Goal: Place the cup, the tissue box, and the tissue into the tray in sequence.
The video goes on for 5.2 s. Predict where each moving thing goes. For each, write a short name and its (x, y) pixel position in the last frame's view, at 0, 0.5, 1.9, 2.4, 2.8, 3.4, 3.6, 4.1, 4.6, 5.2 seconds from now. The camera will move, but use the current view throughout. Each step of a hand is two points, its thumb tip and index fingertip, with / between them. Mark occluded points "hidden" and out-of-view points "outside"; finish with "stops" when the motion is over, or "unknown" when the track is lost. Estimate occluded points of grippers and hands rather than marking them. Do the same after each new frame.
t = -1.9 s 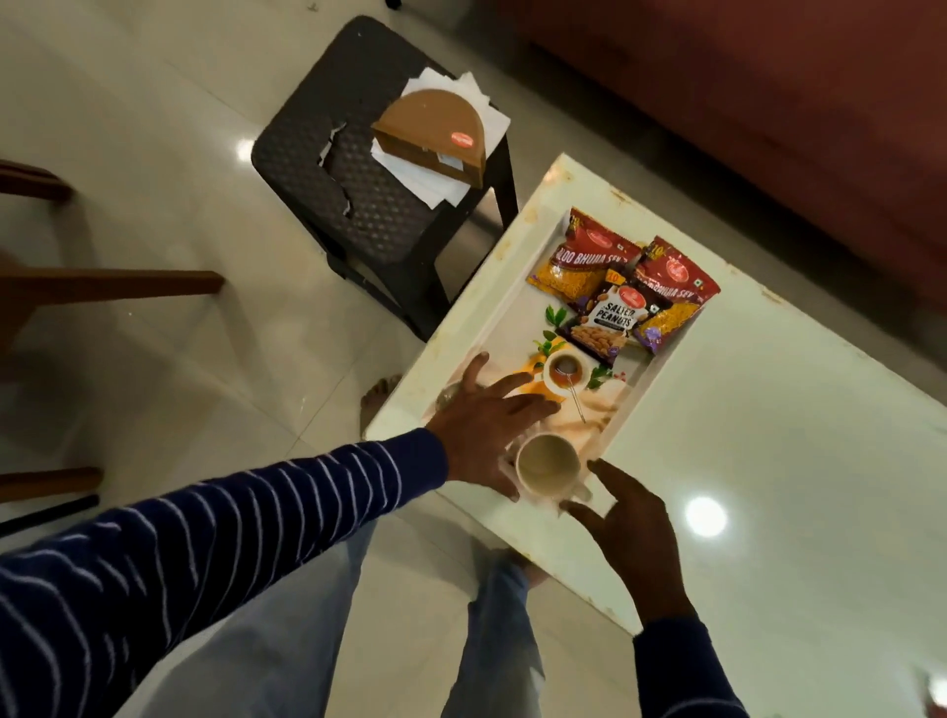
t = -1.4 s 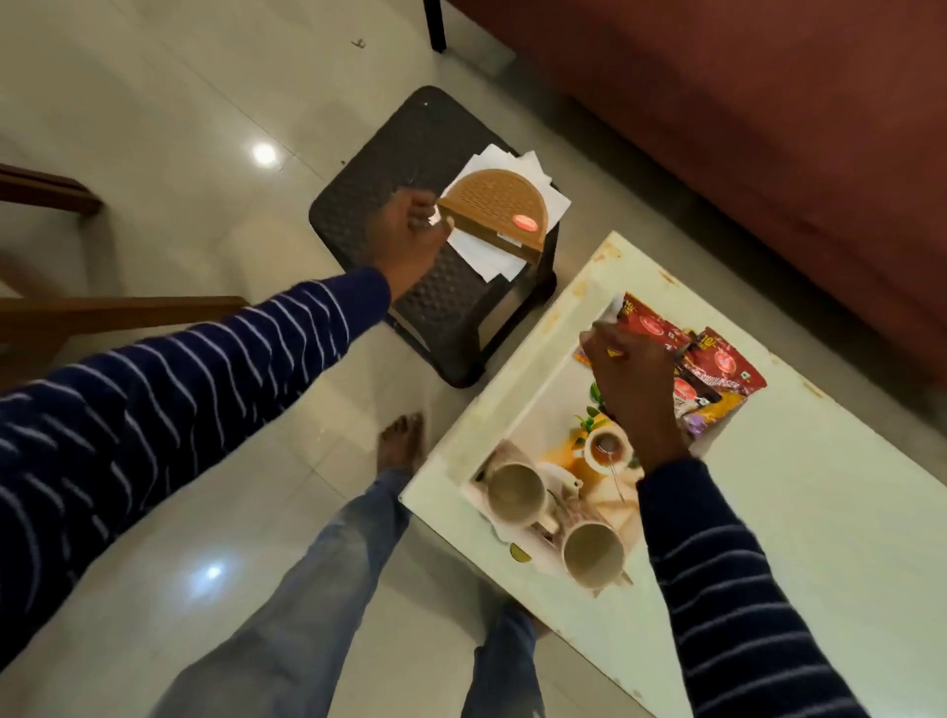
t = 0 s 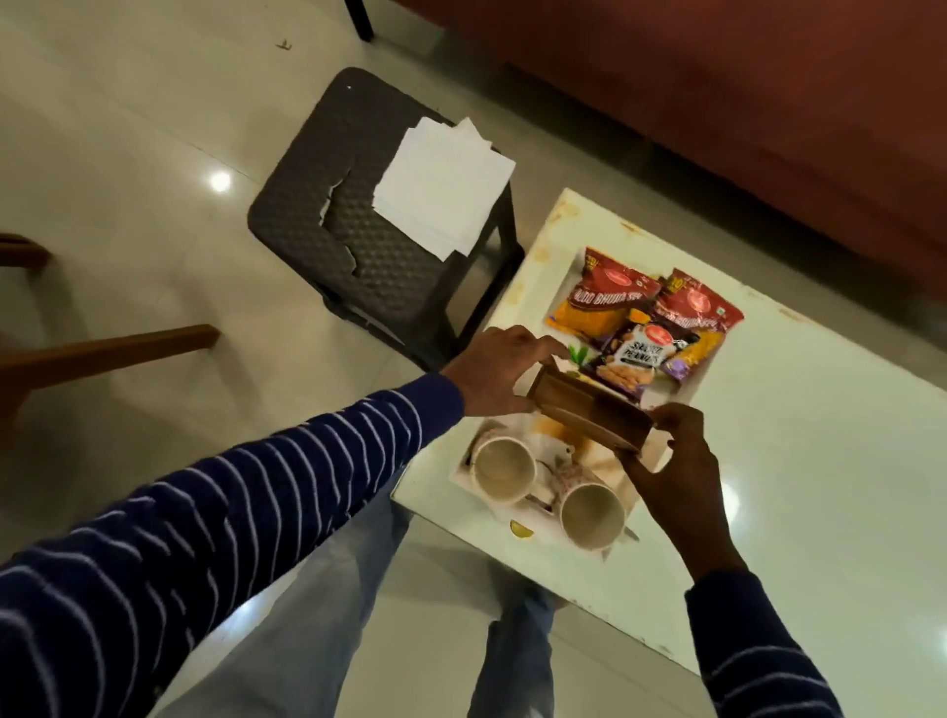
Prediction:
stack of white tissues: (442, 187) (442, 187) (464, 199) (505, 256) (593, 378) (587, 437) (585, 432) (591, 414) (818, 528) (818, 528)
left hand: (542, 412)/(561, 361) (549, 416)/(565, 379) (412, 190)/(401, 180) (457, 239)/(465, 215) (566, 371)/(594, 351) (569, 415)/(588, 413) (585, 393)/(577, 403) (571, 389)/(547, 380) (436, 445)/(443, 456) (512, 508)/(518, 511)
right hand: (615, 454)/(653, 415) (616, 460)/(634, 428) (458, 218)/(471, 216) (512, 277)/(530, 244) (622, 393)/(625, 363) (662, 462)/(645, 460) (639, 463)/(639, 457) (643, 448)/(644, 442) (731, 373)/(728, 364) (638, 247)/(650, 278)

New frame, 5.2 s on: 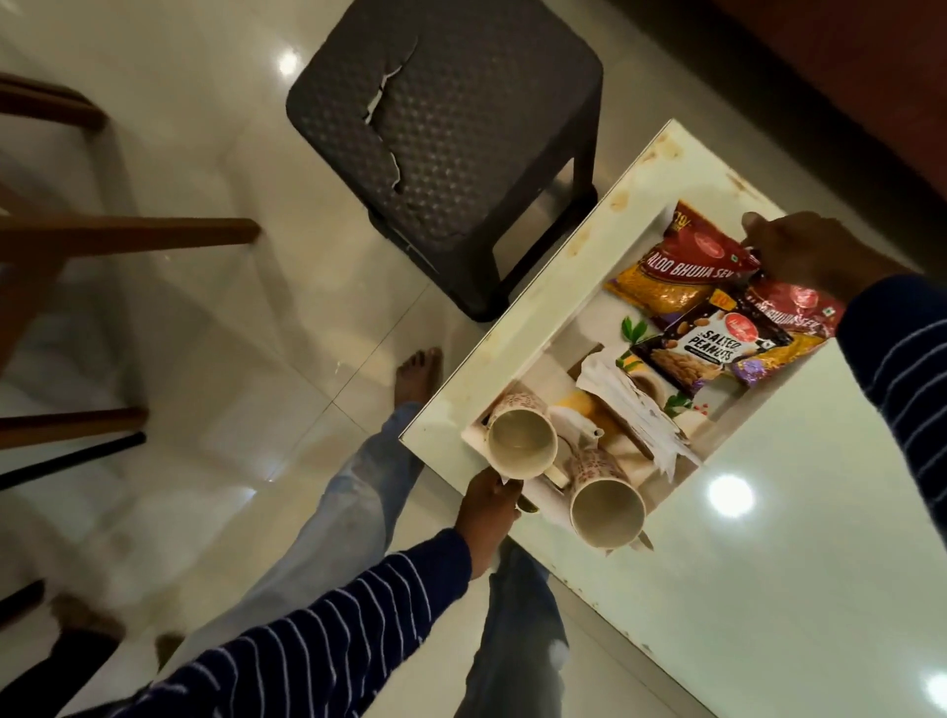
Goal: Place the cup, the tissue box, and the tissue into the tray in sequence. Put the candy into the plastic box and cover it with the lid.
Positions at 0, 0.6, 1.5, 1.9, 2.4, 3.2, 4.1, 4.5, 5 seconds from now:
printed serving tray: (645, 388) (726, 451) (857, 553) (890, 579) (884, 570) (877, 564) stops
left hand: (522, 478)/(527, 482) (583, 553)/(586, 557) (715, 654)/(721, 663) (754, 675)/(769, 688) (748, 659)/(751, 660) outside/(734, 714) outside outside outside
right hand: (747, 211)/(749, 252) (887, 299)/(866, 348) outside outside outside outside outside outside outside

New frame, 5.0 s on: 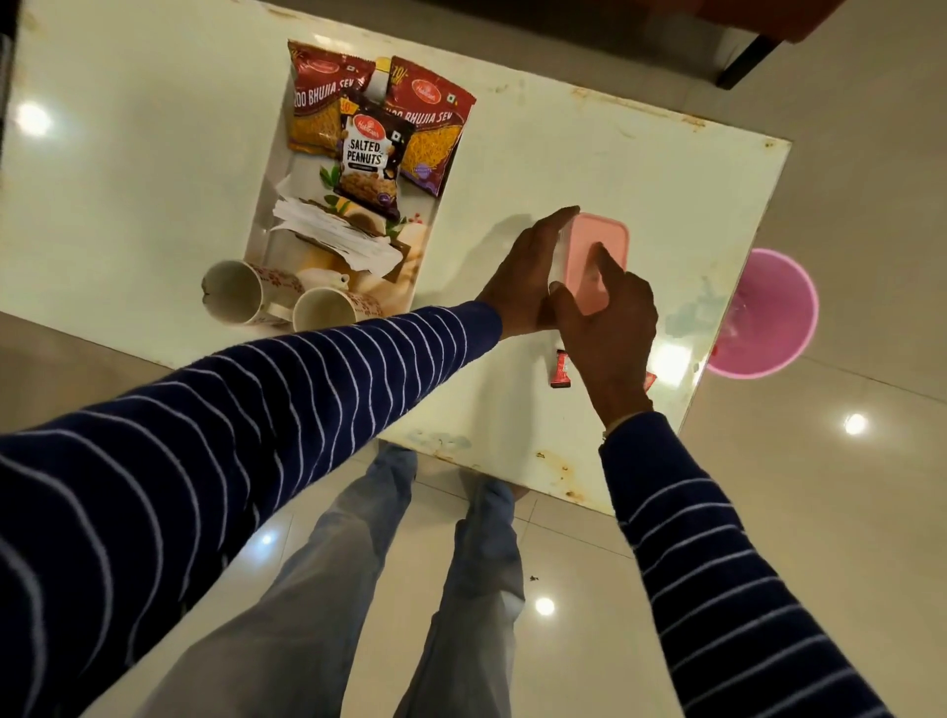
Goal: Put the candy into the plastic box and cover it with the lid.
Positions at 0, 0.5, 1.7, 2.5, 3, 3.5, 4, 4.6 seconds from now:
pink lid: (595, 261) (662, 283) (646, 292) stops
clear plastic box: (586, 269) (526, 285) (494, 299) (494, 299) (494, 299) (494, 299) (494, 299) (505, 305)
red wrapped candy: (607, 341) (607, 341) (600, 347) (491, 304) stops
red wrapped candy: (561, 369) (561, 369) (561, 369) (561, 369) (537, 352) (512, 334) (489, 319) (495, 318)
red wrapped candy: (638, 366) (638, 366) hidden hidden (627, 363) (623, 366) (506, 299) (505, 301)
left hand: (592, 309)/(565, 218) (531, 342)/(515, 238) (494, 356)/(489, 249) (528, 413)/(526, 347) (549, 385)/(576, 371) (506, 341)/(510, 322) (501, 331)/(470, 304) (500, 357)/(504, 257)
right hand: (559, 284)/(603, 250) (682, 311)/(662, 297) (599, 354)/(597, 337) (578, 339)/(589, 319) (638, 396)/(636, 370) (621, 376)/(621, 363) (517, 309)/(528, 302) (629, 415)/(627, 399)

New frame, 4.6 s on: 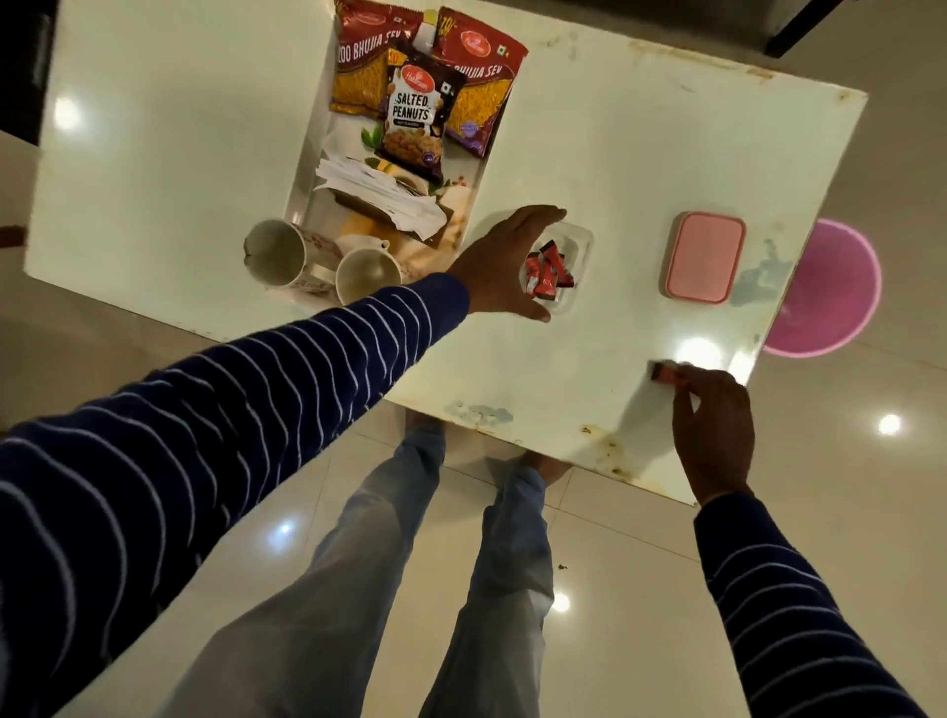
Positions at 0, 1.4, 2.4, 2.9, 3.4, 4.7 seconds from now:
pink lid: (706, 258) (677, 240) (560, 266) (559, 275) (552, 261) (572, 262)
clear plastic box: (556, 266) (552, 271) (534, 271) (545, 267) (543, 272) (567, 267)
left hand: (550, 323)/(555, 217) (546, 328)/(543, 228) (552, 322)/(542, 223) (548, 323)/(545, 224) (538, 330)/(547, 213) (544, 226)/(558, 242)
right hand: (685, 386)/(683, 370) (685, 264)/(679, 271) (536, 294)/(533, 286) (526, 287)/(588, 253) (512, 273)/(585, 246) (637, 206)/(583, 246)

